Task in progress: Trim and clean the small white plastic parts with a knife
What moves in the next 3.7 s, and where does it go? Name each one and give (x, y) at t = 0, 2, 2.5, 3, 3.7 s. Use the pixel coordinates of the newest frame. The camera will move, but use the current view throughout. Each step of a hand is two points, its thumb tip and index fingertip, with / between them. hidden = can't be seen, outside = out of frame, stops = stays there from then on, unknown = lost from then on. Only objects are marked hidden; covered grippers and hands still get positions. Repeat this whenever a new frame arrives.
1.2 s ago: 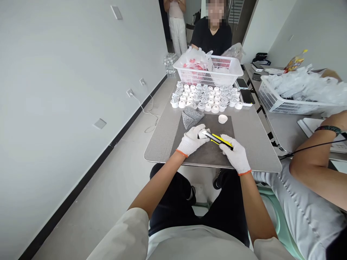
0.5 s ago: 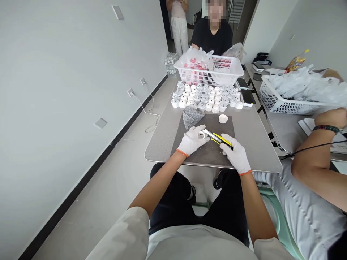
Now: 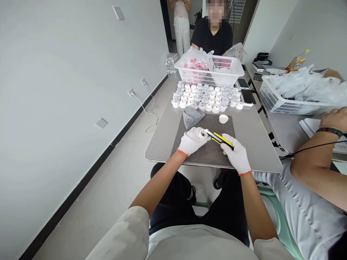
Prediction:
small white plastic part: (202, 134) (184, 123) (197, 128) (196, 129) hidden
grey cleaning cloth: (192, 117) (192, 114) (197, 113) (214, 132) (198, 136)
left hand: (210, 138)/(204, 134) (193, 121)/(190, 121) (204, 132)/(200, 126) (205, 132)/(201, 129) (204, 138)/(202, 135)
right hand: (222, 144)/(223, 135) (206, 119)/(208, 118) (205, 111)/(208, 116) (222, 117)/(222, 130) (205, 125)/(204, 130)

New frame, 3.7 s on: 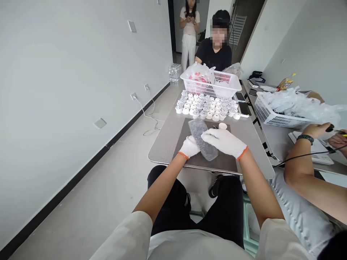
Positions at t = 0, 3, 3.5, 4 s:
grey cleaning cloth: (203, 139) (199, 143) (203, 130) (209, 137)
left hand: (206, 143)/(203, 140) (198, 135)/(200, 138) unknown
right hand: (209, 131)/(207, 135) (203, 130)/(203, 137) (201, 132)/(205, 127) (207, 128)/(207, 125)

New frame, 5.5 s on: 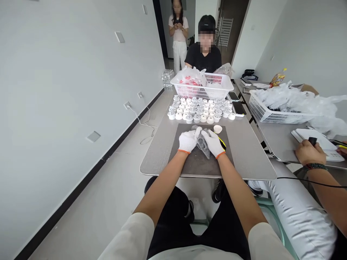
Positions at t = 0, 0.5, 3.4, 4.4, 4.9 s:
grey cleaning cloth: (202, 143) (202, 144) (203, 143) (203, 140) (202, 135)
right hand: (200, 131)/(199, 133) (320, 141)/(311, 147) (203, 138)/(200, 129) (206, 135)/(200, 129) (205, 135)/(202, 127)

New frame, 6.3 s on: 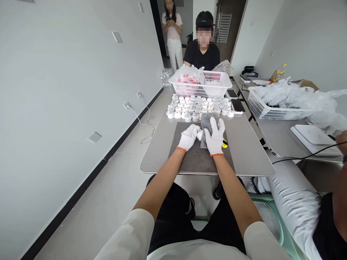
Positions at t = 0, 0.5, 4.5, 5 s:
grey cleaning cloth: (207, 128) (199, 138) (198, 127) (201, 133)
right hand: (206, 129)/(211, 119) (198, 133)/(201, 127) (197, 135)/(198, 122) (201, 131)/(199, 122)

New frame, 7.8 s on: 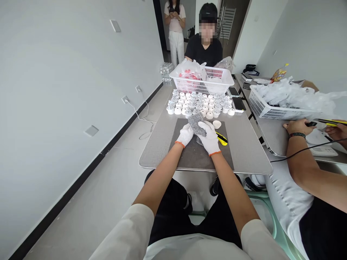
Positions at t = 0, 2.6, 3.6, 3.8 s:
right hand: (195, 132)/(198, 122) (287, 114)/(270, 111) (226, 126)/(226, 116) (196, 131)/(201, 116)

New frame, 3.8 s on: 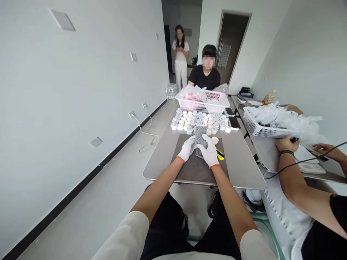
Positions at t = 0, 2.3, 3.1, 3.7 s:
grey cleaning cloth: (200, 139) (206, 145) stops
left hand: (197, 139)/(199, 137) (203, 141)/(204, 136) (205, 141)/(204, 137) (203, 144)/(203, 138)
right hand: (196, 145)/(200, 133) (207, 150)/(207, 138) (212, 141)/(209, 137) (209, 143)/(206, 137)

